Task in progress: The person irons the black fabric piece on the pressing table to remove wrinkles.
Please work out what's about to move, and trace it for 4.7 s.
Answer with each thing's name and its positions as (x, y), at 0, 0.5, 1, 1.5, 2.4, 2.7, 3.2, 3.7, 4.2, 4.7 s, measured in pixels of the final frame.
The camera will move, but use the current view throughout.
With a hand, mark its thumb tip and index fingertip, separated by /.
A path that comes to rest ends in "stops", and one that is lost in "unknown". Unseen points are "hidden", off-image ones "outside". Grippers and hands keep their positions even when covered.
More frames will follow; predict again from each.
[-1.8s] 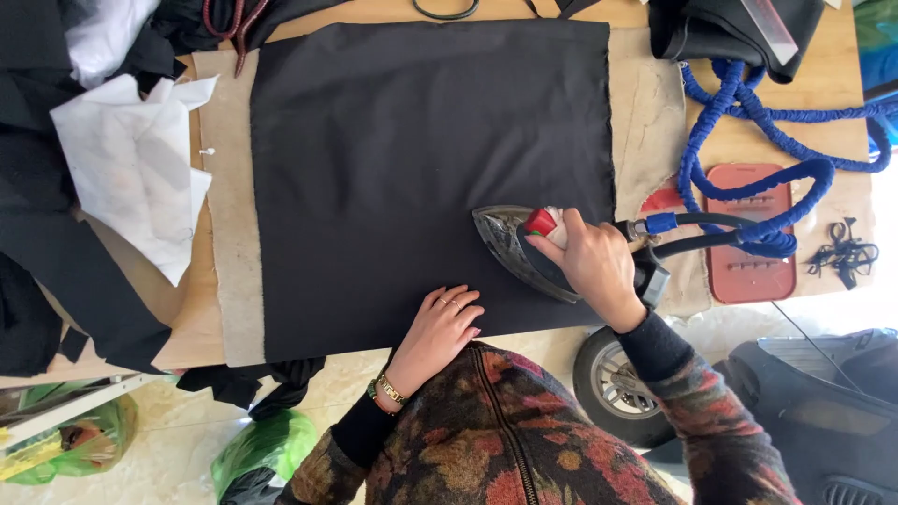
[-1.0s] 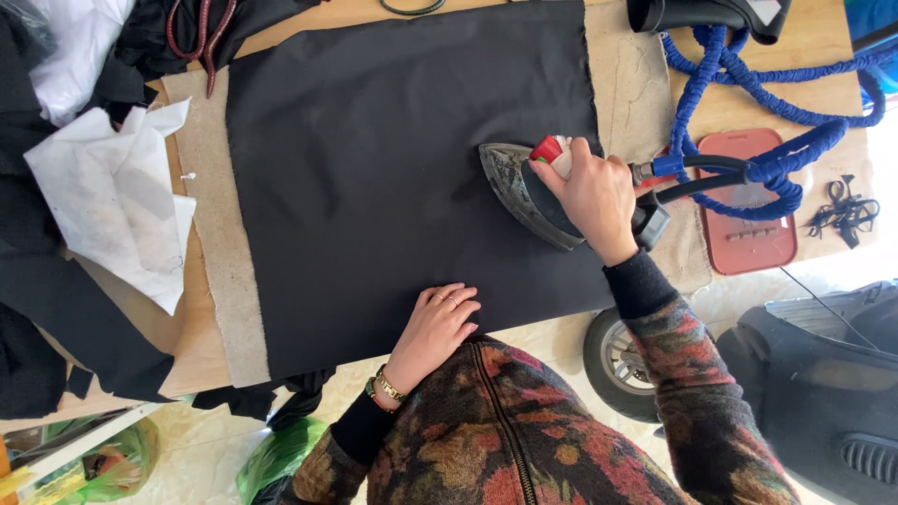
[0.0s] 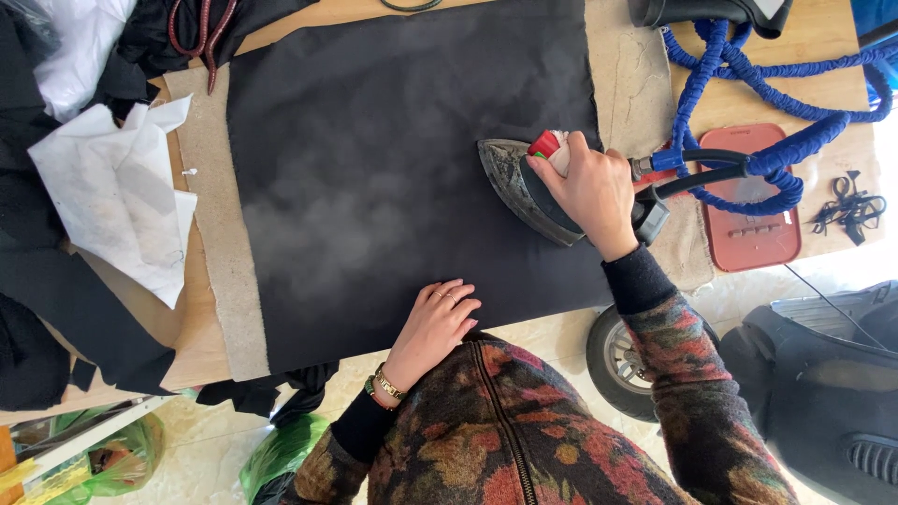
steam iron with red handle: (551, 188) (551, 217) (558, 242) (558, 233) (592, 122) (594, 99) (595, 74) (589, 108) (589, 71) (593, 71)
left hand: (479, 321)/(479, 304) (477, 320)/(480, 303) (481, 303)/(482, 302) (481, 291)/(484, 290) (467, 306)/(467, 292) (460, 309)/(461, 294) (448, 307)/(449, 289) (379, 163)/(347, 126) (324, 159)/(288, 128) (326, 156)/(290, 125)
right hand: (534, 163)/(573, 155) (529, 203)/(570, 191) (535, 234)/(574, 218) (538, 216)/(581, 205) (596, 66)/(632, 89) (603, 34)/(634, 58) (602, 3)/(629, 25) (589, 48)/(623, 71) (594, 0)/(628, 22) outside/(630, 20)

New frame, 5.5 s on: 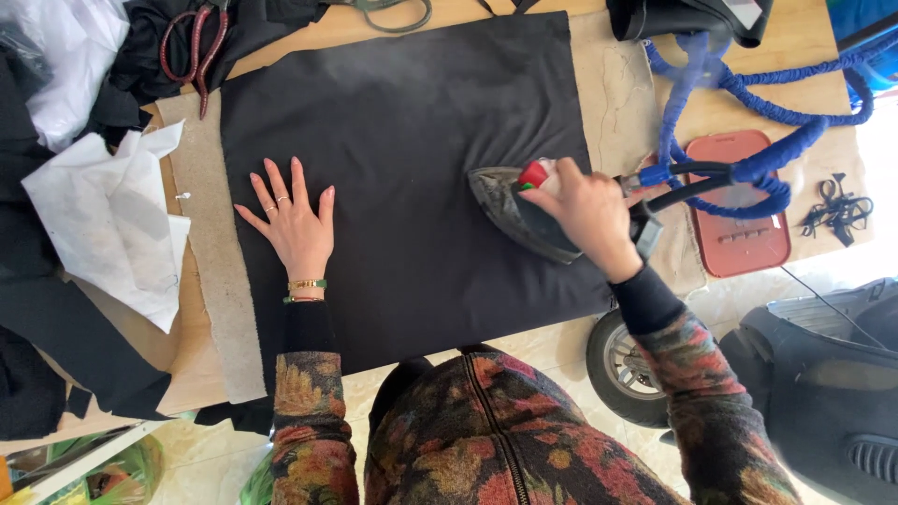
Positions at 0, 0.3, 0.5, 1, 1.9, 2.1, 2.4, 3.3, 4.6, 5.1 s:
steam iron with red handle: (544, 209) (519, 184) (531, 155) (575, 177) (487, 147) (503, 136) (517, 125) (521, 172) (526, 128) (515, 158)
left hand: (331, 187)/(296, 159) (330, 190)/(294, 162) (329, 191)/(294, 165) (330, 194)/(295, 167) (314, 195)/(286, 168) (313, 197)/(285, 170) (312, 197)/(284, 170) (312, 195)/(284, 169) (379, 212)/(352, 174) (546, 320)/(557, 272)
right hand: (523, 197)/(563, 174) (497, 161)/(538, 150) (514, 122)/(557, 111) (559, 141)/(601, 142) (463, 106)/(503, 103) (488, 86)/(525, 88) (499, 75)/(542, 83) (503, 161)/(537, 140) (505, 100)/(542, 80) (495, 157)/(538, 133)

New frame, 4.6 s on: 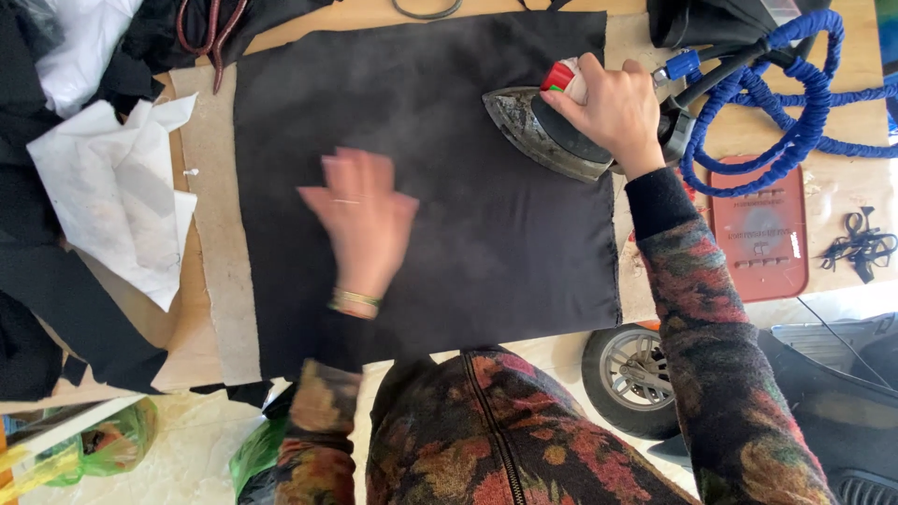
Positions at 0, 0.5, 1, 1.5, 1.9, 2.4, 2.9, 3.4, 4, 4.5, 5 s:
steam iron with red handle: (564, 126) (550, 157) (544, 109) (517, 184) (427, 198) (405, 165) (421, 218) (387, 157) (382, 157) (383, 163) (323, 276)
left hand: (404, 201)/(380, 160) (563, 326)/(580, 278) (562, 326)/(581, 276) (562, 327)/(584, 284) (565, 328)/(581, 293) (494, 322)/(492, 269) (494, 325)/(507, 291) (496, 326)/(510, 293) (459, 325)/(453, 276) (458, 317)/(459, 285) (393, 343)/(391, 325)
right hand: (545, 95)/(587, 77) (529, 155)/(578, 133) (521, 81)/(569, 64) (495, 191)/(531, 159) (392, 198)/(422, 168) (373, 157)/(406, 121) (401, 239)/(429, 198) (351, 148)/(385, 111) (349, 146)/(370, 100) (352, 151)/(380, 111) (299, 286)/(313, 246)

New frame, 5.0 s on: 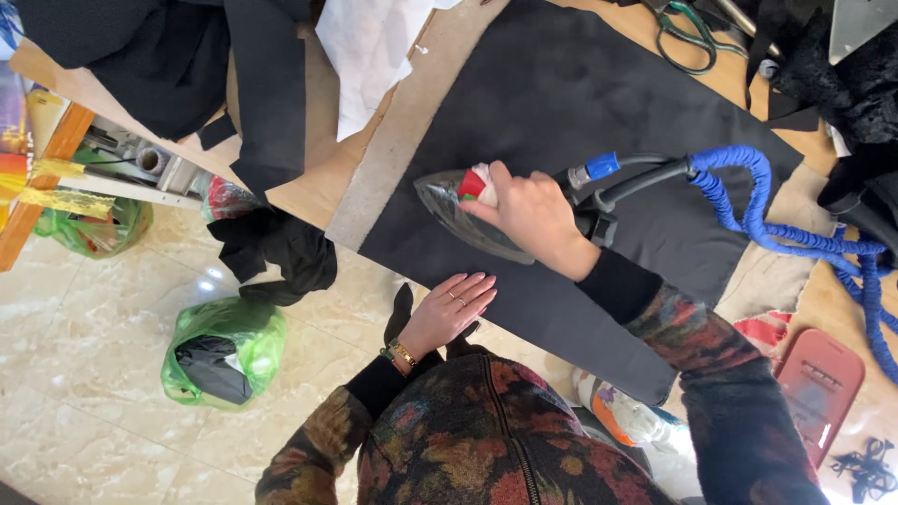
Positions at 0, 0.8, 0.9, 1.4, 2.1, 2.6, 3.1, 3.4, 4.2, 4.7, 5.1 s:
steam iron with red handle: (488, 213) (495, 148) (497, 138) (507, 132) (513, 113) (522, 156) (503, 186) (496, 131) (536, 215) (555, 127) (561, 199)
left hand: (488, 307)/(497, 291) (458, 259)/(426, 214) (457, 258)/(425, 213) (460, 258)/(428, 213) (455, 258)/(423, 215) (455, 256)/(425, 213) (454, 261)/(421, 217) (454, 258)/(416, 214) (453, 261)/(409, 216) stops
right hand: (463, 208)/(498, 185) (469, 113)/(515, 102) (469, 99)/(517, 90) (483, 92)/(522, 78) (491, 67)/(535, 64) (501, 122)/(540, 109) (474, 173)/(514, 155) (472, 98)/(512, 90) (511, 202)/(549, 188) (537, 86)/(578, 76) (541, 178)/(582, 166)

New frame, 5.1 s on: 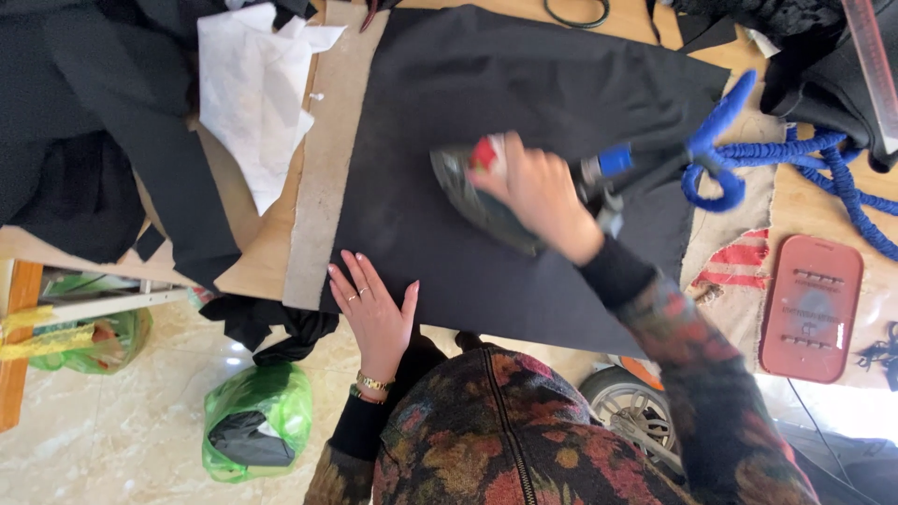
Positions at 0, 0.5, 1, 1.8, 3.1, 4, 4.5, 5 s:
steam iron with red handle: (500, 194) (559, 251) (619, 155) (574, 144) (581, 115) (588, 147) (614, 222) (650, 156)
left hand: (418, 282)/(361, 256) (400, 280)/(393, 235) (429, 252)/(391, 216) (539, 323)/(555, 282) (545, 290)/(554, 241) (538, 270)/(544, 245) (534, 265)/(530, 245) (534, 263)/(532, 241)
right hand: (472, 180)/(509, 155) (536, 247)/(581, 230) (605, 125)/(652, 109) (554, 116)/(603, 103) (565, 67)/(615, 62) (566, 111)/(606, 96) (598, 205)/(642, 198) (639, 122)/(687, 110)

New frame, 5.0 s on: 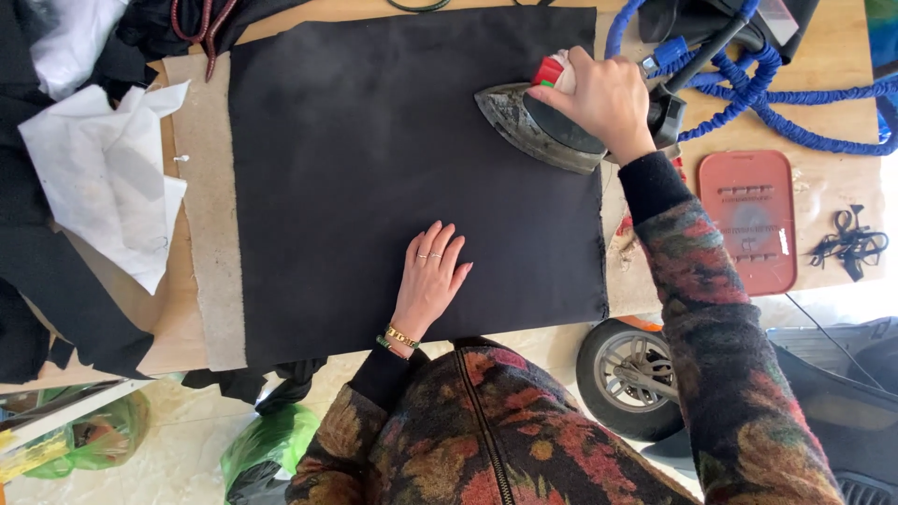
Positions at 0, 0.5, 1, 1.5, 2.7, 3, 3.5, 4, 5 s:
steam iron with red handle: (553, 122) (555, 122) (565, 177) (698, 218) (766, 223) (766, 223) (766, 223) (766, 223) (749, 236)
black fabric piece: (418, 182) (418, 182) (418, 182) (418, 182) (418, 182) (433, 181) (430, 191) (452, 232) (430, 231)
left hand: (469, 261)/(461, 239) (470, 261)/(461, 239) (470, 261)/(457, 237) (467, 259)/(459, 238) (286, 282)/(249, 278) (280, 290)/(258, 290) (260, 306)/(255, 311) (292, 377)/(287, 377) (423, 333)/(401, 295)
right hand: (531, 92)/(575, 66) (531, 91)/(578, 72) (562, 176)/(567, 145) (703, 212)/(711, 174) (603, 249)/(622, 241) (602, 242)/(619, 247) (624, 263)/(627, 265) (629, 328)/(628, 336) (744, 227)/(789, 192)

